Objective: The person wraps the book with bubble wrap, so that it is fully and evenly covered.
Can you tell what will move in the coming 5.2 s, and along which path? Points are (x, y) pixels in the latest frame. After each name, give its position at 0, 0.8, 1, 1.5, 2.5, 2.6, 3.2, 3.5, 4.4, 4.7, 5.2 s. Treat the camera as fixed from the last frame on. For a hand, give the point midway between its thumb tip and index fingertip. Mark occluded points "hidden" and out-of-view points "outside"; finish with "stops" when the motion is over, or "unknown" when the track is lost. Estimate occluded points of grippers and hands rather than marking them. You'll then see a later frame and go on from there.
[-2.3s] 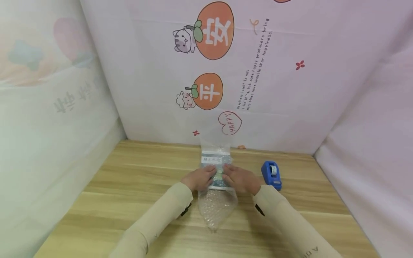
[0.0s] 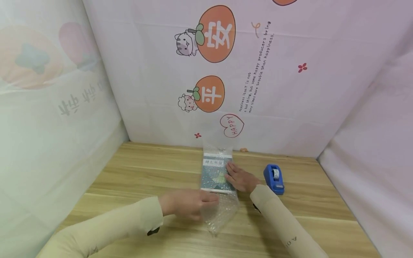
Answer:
clear bubble wrap sheet: (217, 186) (218, 187) (218, 187) (218, 186) (218, 176) (218, 175) stops
left hand: (215, 210) (221, 220) (221, 220) (217, 222) (219, 181) (219, 177) (219, 165) (219, 166) (219, 167) (218, 164) (218, 175)

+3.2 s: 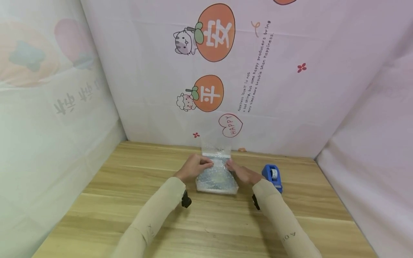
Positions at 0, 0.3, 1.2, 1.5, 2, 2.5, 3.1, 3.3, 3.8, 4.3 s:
left hand: (217, 165) (217, 166) (217, 167) (217, 164) (217, 175) (220, 193) (221, 190) (221, 189) stops

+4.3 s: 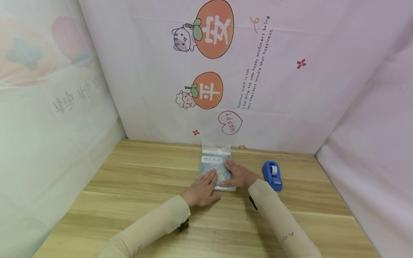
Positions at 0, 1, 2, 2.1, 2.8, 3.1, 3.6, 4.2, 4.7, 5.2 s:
right hand: (227, 172) (231, 159) (233, 147) (234, 147) (230, 141) (224, 142) (214, 139) (216, 148) (217, 159) (218, 165)

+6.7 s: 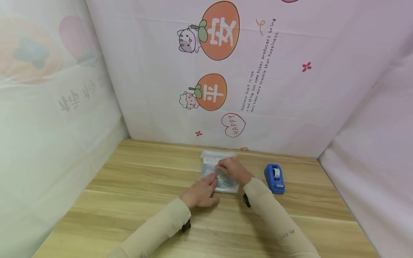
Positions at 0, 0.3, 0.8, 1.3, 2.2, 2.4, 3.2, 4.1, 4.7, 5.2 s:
left hand: (222, 188) (223, 187) (223, 183) (215, 173) (222, 176) stops
right hand: (220, 169) (221, 170) (219, 173) (216, 183) (221, 183) (221, 183) (225, 189) (272, 187) (287, 181) (285, 183)

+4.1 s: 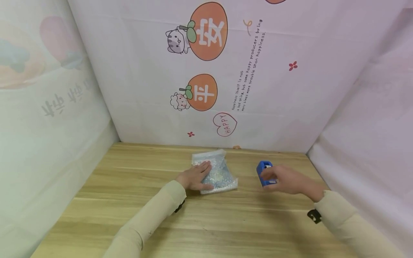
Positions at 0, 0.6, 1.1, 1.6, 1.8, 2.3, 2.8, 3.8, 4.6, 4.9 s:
piece of clear tape: hidden hidden hidden hidden hidden (272, 179) (272, 181) (274, 185) (273, 188) (272, 190)
right hand: (264, 183) (279, 177) (277, 180) (276, 181) (278, 182) (278, 184) (279, 182) (282, 188) (278, 194) (280, 194)

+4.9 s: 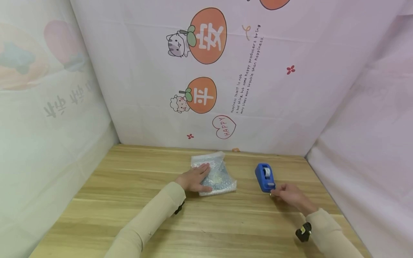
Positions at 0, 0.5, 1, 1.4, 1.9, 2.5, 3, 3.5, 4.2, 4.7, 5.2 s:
piece of clear tape: (270, 191) (271, 190) (273, 190) (273, 195) (261, 186) (231, 180) (216, 175) (214, 175) stops
right hand: (278, 195) (278, 195) (279, 195) (282, 198) (267, 190) (236, 180) (221, 175) (219, 176) (218, 177) (218, 177) (220, 174)

